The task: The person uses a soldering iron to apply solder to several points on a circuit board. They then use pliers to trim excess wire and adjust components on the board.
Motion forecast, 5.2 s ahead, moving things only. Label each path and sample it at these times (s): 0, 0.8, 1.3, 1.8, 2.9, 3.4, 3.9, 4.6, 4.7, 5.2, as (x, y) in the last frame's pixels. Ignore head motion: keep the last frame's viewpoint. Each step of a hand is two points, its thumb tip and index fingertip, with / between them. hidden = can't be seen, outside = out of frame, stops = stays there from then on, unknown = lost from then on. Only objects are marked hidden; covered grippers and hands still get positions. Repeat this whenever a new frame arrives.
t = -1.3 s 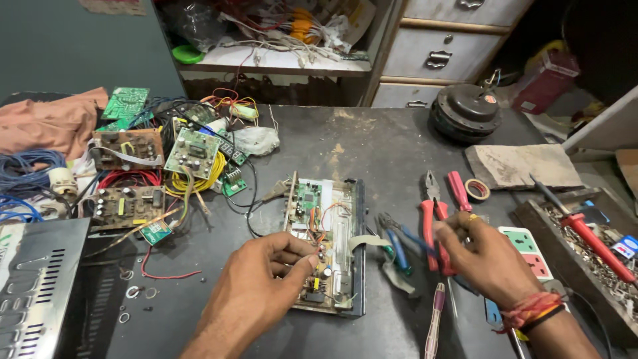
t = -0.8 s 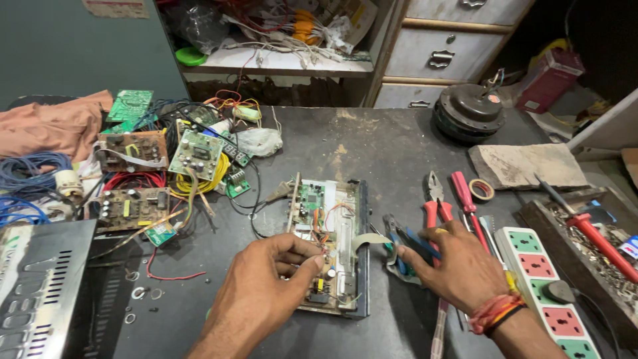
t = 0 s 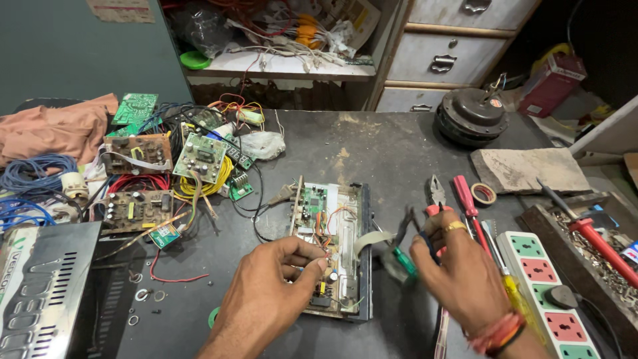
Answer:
blue-handled wire cutters: (417, 231) (370, 269) (359, 279) (358, 279) (357, 278) (356, 278) (360, 282) (365, 282) (363, 281) (426, 255)
thin wire: (325, 258) (333, 259) (339, 265) (342, 268) (341, 267) (342, 270) (344, 270) (349, 270) (347, 269) (341, 270)
left hand: (324, 263)/(319, 259) (330, 261)/(322, 262) (332, 269)/(332, 266) (334, 270)/(336, 265) (332, 273)/(334, 266) (333, 273)/(333, 266) (335, 273)/(337, 267) (341, 273)/(340, 267) (342, 271)/(339, 267) (335, 274)/(333, 268)
right hand: (414, 247)/(428, 236) (365, 271)/(365, 255) (352, 283)/(358, 265) (351, 283)/(359, 265) (352, 285)/(357, 261) (351, 286)/(358, 265) (351, 284)/(365, 279) (353, 282)/(367, 290) (354, 287)/(358, 284) (415, 247)/(430, 251)

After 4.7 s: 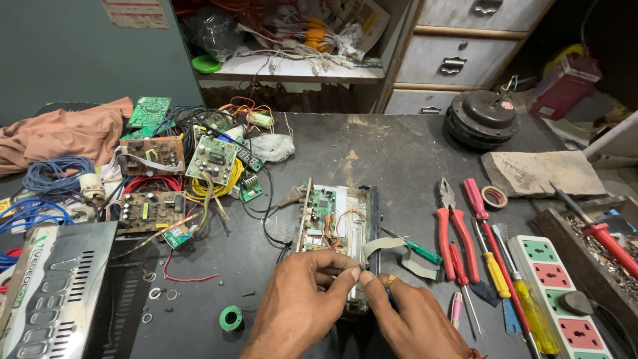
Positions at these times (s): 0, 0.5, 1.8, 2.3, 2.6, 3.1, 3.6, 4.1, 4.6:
blue-handled wire cutters: (379, 282) (442, 258) (427, 268) stops
left hand: (356, 271)/(353, 267) (349, 274)/(347, 269) (353, 281)/(350, 273) (363, 285)/(360, 276) (361, 283)/(360, 274) (351, 284)/(353, 277) (357, 278)/(353, 274) (353, 275)/(349, 272) (351, 282)/(349, 277)
right hand: (367, 288)/(371, 285) (429, 249)/(443, 254) (372, 293)/(365, 270) (373, 294)/(378, 274) (370, 288)/(379, 269) (415, 253)/(423, 249) (416, 267)/(423, 256) (368, 305)/(368, 294) (514, 232)/(521, 227)

